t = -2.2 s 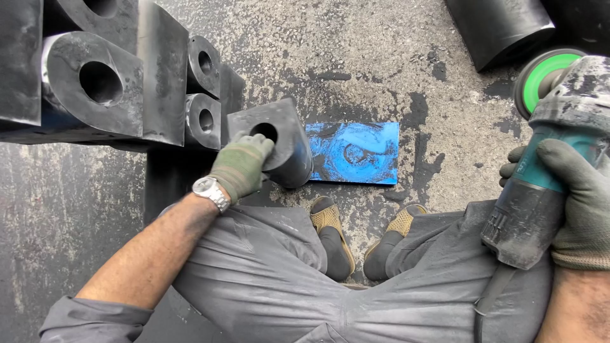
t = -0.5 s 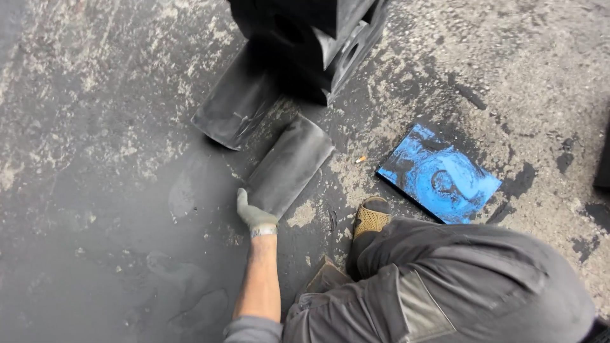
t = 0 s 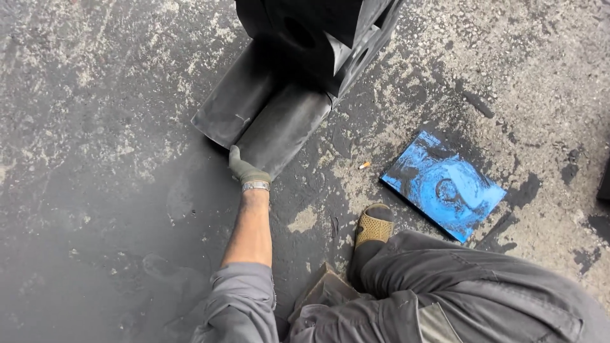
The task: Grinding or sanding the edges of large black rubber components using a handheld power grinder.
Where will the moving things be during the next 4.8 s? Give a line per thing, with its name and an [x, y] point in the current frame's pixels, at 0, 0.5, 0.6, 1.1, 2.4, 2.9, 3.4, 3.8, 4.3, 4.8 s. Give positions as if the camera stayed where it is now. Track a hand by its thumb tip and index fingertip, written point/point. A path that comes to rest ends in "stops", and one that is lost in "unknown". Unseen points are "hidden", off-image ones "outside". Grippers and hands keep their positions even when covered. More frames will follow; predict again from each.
black rubber block with hole: [283, 129] [302, 173] stops
black rubber block with hole: hidden hidden hidden outside outside outside outside outside [581, 265] [590, 298]
left hand: [232, 146]/[242, 160] [264, 142]/[255, 140] [317, 138]/[321, 132] outside [607, 308]/[580, 269] outside/[604, 285] outside outside outside outside

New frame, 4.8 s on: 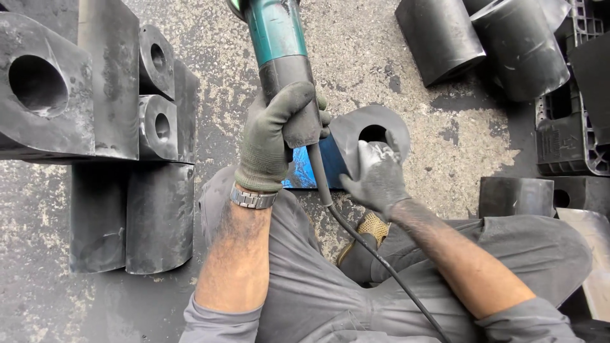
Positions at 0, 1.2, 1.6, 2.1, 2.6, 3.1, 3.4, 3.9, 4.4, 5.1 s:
teal angle grinder with green disc: [279, 43] [351, 87] [422, 223] [407, 241] [389, 233] [389, 236] [413, 233] [412, 233] [440, 235] [397, 224]
black rubber block with hole: [364, 145] [353, 138] stops
left hand: [302, 88]/[308, 84] [372, 149]/[372, 138] [439, 285]/[432, 260] [407, 270]/[400, 284] [386, 280]/[383, 261] [390, 267]/[391, 278] [405, 265]/[401, 278] [404, 266]/[400, 275] [443, 288]/[430, 270] [342, 100]/[335, 103]
right hand: [342, 177]/[364, 149] [383, 176]/[381, 156] [433, 230]/[411, 217] [405, 242]/[397, 237] [385, 236]/[379, 229] [385, 241]/[384, 228] [407, 239]/[404, 233] [406, 238]/[403, 235] [447, 238]/[429, 235] [395, 227]/[389, 224]

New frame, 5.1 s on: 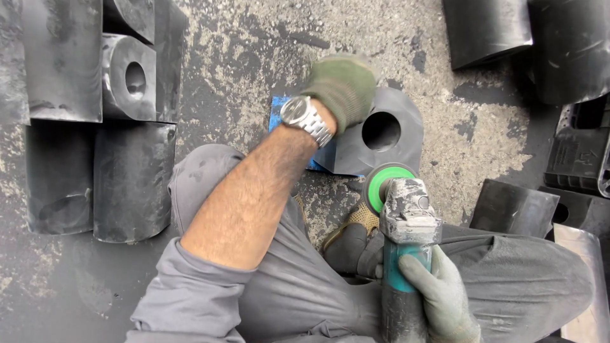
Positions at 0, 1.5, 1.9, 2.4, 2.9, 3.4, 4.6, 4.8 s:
teal angle grinder with green disc: [408, 250] [395, 246] [400, 243] [410, 245] [416, 244] [424, 245] [401, 238] [378, 234]
left hand: [367, 82]/[357, 84] [368, 86]/[369, 80] stops
right hand: [406, 256]/[396, 245] [394, 258]/[390, 240] [394, 251]/[391, 234] [404, 254]/[399, 238] [410, 253]/[405, 238] [418, 250]/[411, 237] [394, 246]/[391, 230] [373, 245]/[372, 227]

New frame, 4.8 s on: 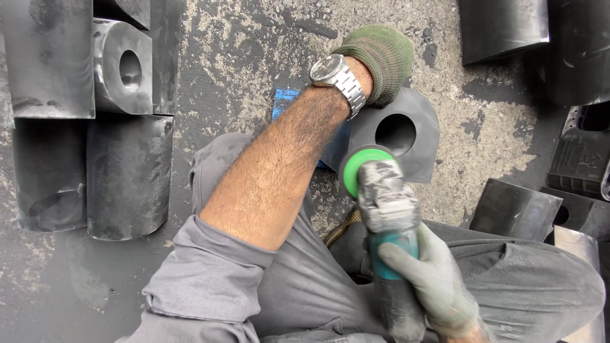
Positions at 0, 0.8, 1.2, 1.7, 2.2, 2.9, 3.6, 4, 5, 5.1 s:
teal angle grinder with green disc: [393, 236] [413, 241] [433, 238] [428, 246] [453, 275] [394, 282] [384, 277] [423, 258] [427, 248] [401, 248]
black rubber block with hole: [387, 135] [387, 138] [389, 138] [387, 137] [389, 148] [376, 160] [373, 152] [378, 147] stops
left hand: [395, 68]/[393, 64] [394, 72]/[391, 68] [388, 74]/[390, 69] [383, 81]/[392, 80] [388, 127]/[393, 99] [399, 137]/[429, 138] [393, 103]/[400, 93] [383, 95]/[401, 72] [374, 112]/[397, 84] [377, 103]/[395, 78]
right hand: [389, 249]/[385, 228] [409, 248]/[401, 230] [430, 242]/[418, 228] [426, 253]/[413, 239] [460, 281]/[436, 259] [385, 293]/[382, 271] [380, 285]/[374, 263] [415, 264]/[405, 252] [420, 246]/[407, 240] [398, 248]/[390, 238]

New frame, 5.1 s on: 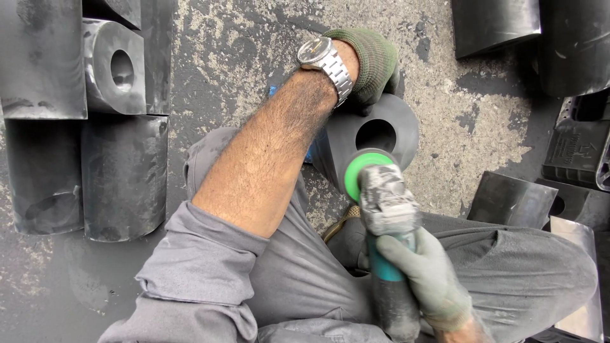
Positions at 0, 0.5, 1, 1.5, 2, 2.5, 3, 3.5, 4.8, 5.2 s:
teal angle grinder with green disc: [391, 238] [400, 247] [397, 243] [400, 241] [395, 246] [387, 220] [416, 235] [429, 219] [415, 245] [460, 238]
left hand: [365, 94]/[382, 69] [376, 63]/[388, 42] [378, 58]/[387, 36] [379, 71]/[391, 55] [382, 63]/[394, 41] [381, 64]/[392, 49] [369, 84]/[371, 59] [357, 96]/[377, 79] [361, 103]/[381, 87] [371, 110]/[366, 92]
right hand: [387, 238]/[380, 229] [393, 249]/[385, 240] [389, 246]/[382, 233] [393, 246]/[387, 235] [388, 252]/[383, 234] [379, 224]/[375, 212] [410, 238]/[397, 232] [424, 220]/[407, 213] [412, 241]/[400, 230] [469, 232]/[441, 222]

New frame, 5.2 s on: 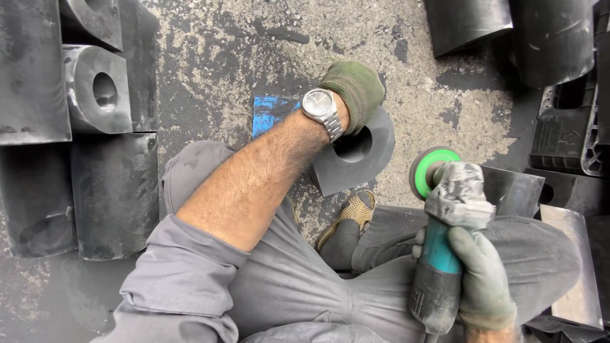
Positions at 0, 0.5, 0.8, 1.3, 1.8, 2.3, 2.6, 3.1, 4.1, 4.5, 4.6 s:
teal angle grinder with green disc: [448, 236] [414, 260] [408, 256] [409, 204] [403, 204] [407, 199] [423, 212] [422, 206] [409, 264] [407, 253] [409, 250]
left hand: [355, 116]/[349, 98] [375, 129]/[385, 126] [356, 106]/[366, 95] [342, 96]/[349, 80] [311, 151]/[314, 138] [310, 161]/[311, 148] [313, 163]/[313, 150] [312, 161]/[310, 148] [355, 95]/[351, 85] [360, 103]/[382, 84] [363, 95]/[380, 78]
right hand: [455, 230]/[429, 222] [410, 264]/[396, 254] [402, 259]/[390, 251] [406, 201]/[393, 200] [402, 198]/[388, 200] [404, 194]/[390, 193] [422, 204]/[405, 201] [425, 197]/[405, 196] [411, 263]/[392, 254] [408, 249]/[392, 243] [409, 245]/[391, 243]

